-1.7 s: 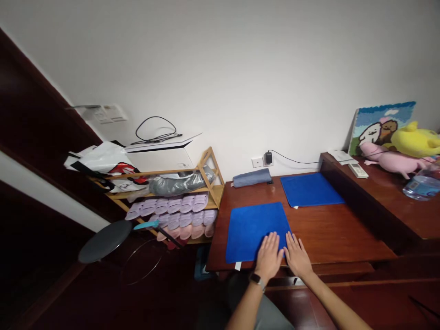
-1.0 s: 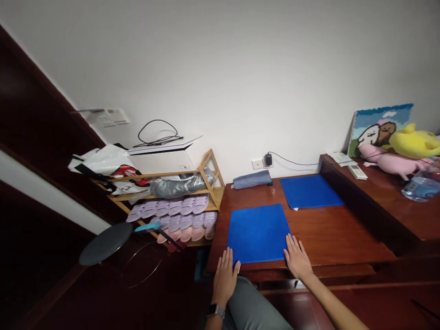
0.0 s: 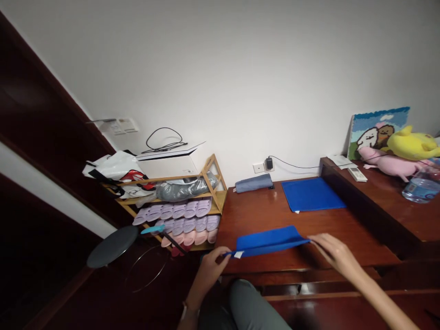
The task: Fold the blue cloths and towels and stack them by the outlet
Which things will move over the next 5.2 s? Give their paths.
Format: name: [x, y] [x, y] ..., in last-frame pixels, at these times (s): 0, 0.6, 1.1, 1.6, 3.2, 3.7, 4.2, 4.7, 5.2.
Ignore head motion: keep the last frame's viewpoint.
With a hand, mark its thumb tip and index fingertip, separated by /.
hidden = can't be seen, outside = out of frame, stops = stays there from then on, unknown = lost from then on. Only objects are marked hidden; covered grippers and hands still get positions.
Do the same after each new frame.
bright blue square cloth: [268, 240] [310, 248] [311, 167] [307, 192] [311, 193] stops
gray-blue towel: [254, 183] [254, 183] [254, 183] [254, 183] hidden [268, 237] [270, 242] [268, 248] [267, 241]
left hand: [228, 256]/[232, 255] [260, 219]/[259, 219] [280, 168]/[281, 167] [289, 209]/[294, 209] [240, 226]/[243, 220] [248, 239]/[251, 229] [243, 249]/[247, 243] [243, 259]/[242, 257] [227, 221]/[223, 220]
right hand: [316, 247]/[305, 241] [367, 213]/[357, 209] [346, 153]/[341, 151] [339, 204]/[335, 205] unknown

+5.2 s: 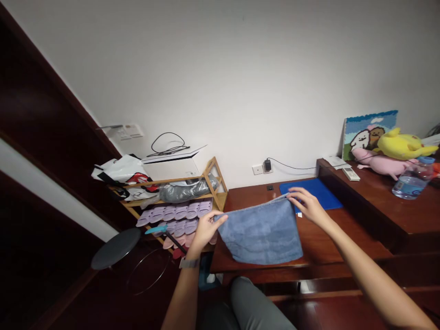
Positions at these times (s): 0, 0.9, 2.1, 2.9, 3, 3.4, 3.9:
gray-blue towel: [263, 232] [264, 241] [276, 225] [278, 208] [278, 218] [276, 230] [278, 231]
left hand: [227, 216]/[224, 216] [216, 256]/[215, 257] [196, 226]/[196, 224] [202, 232]/[204, 229] [212, 248]/[214, 246] [219, 265]/[222, 262] [218, 271]/[221, 264]
right hand: [291, 198]/[287, 198] [310, 245]/[305, 238] [348, 206]/[349, 201] [354, 214]/[353, 211] [348, 233]/[347, 232] [340, 253]/[338, 252] [349, 256]/[349, 256]

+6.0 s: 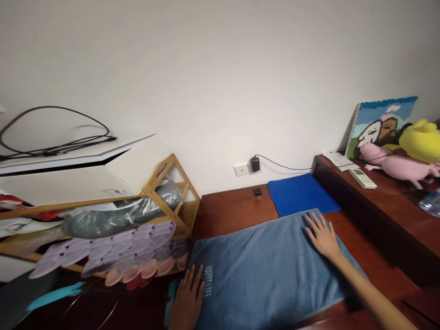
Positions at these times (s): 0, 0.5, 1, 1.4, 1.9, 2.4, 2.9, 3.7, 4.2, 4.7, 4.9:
left hand: [199, 285]/[202, 266] [203, 281]/[202, 265] [209, 262]/[206, 249] [220, 251]/[220, 238] [207, 260]/[209, 247] [206, 252]/[209, 243] [206, 257]/[206, 244] [215, 258]/[215, 245] [209, 255]/[211, 243] [238, 276]/[239, 260] [203, 288]/[208, 271]
right hand: [307, 228]/[306, 216] [320, 248]/[320, 234] [310, 237]/[307, 225] [276, 240]/[273, 226] [314, 232]/[312, 221] [300, 236]/[297, 223] [321, 236]/[319, 223] [310, 237]/[306, 224] [320, 234]/[319, 222] [278, 267]/[272, 251] [325, 250]/[320, 236]

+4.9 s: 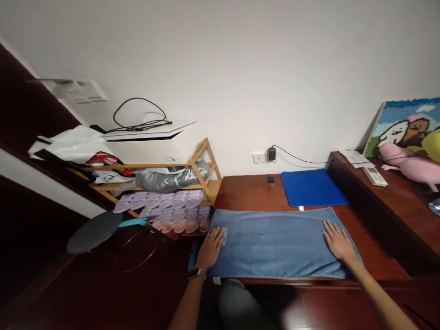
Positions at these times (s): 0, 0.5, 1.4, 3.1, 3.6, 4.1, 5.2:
gray-blue towel: [278, 243] [278, 243] [278, 243] [276, 244] [250, 250] [233, 255] [209, 223]
left hand: [221, 239]/[224, 229] [227, 252]/[229, 239] [220, 239]/[220, 229] unknown
right hand: [323, 232]/[321, 222] [289, 249]/[286, 235] [309, 227]/[307, 215] [330, 211]/[327, 211] [274, 187]/[270, 190] [214, 220]/[212, 220] [260, 184]/[256, 180]

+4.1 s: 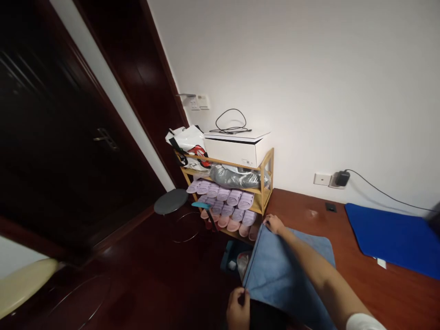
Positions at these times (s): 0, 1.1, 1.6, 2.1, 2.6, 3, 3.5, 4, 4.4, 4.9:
gray-blue towel: [285, 272] [301, 231] [363, 287] [326, 265] [315, 256] [322, 266] [332, 281] [340, 277] stops
left hand: [246, 286]/[246, 290] [247, 219]/[244, 215] [280, 217]/[271, 210] [292, 197]/[288, 196] [297, 269]/[297, 253] [311, 278]/[313, 269] [315, 284]/[314, 268] [308, 274]/[306, 256] [348, 259]/[347, 247] [289, 236]/[290, 225]
right hand: [265, 225]/[262, 225] [371, 209]/[351, 201] outside [375, 217]/[368, 212] [328, 276]/[330, 261] [344, 265]/[341, 246] [342, 259]/[339, 245] [344, 254]/[346, 242] stops

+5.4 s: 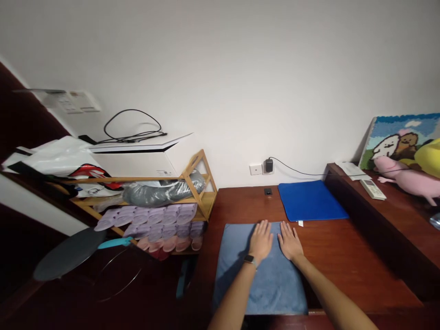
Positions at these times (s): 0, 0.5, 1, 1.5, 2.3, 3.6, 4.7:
left hand: [271, 236]/[271, 223] [233, 236]/[233, 225] [256, 258]/[257, 242] [251, 270]/[249, 254] [273, 283]/[271, 263] [278, 240]/[276, 227] [240, 294]/[238, 271]
right hand: [280, 235]/[280, 224] [279, 236]/[281, 224] [285, 253]/[285, 238] [287, 266]/[288, 251] [284, 279]/[285, 260] [278, 231]/[279, 220] [287, 283]/[288, 263]

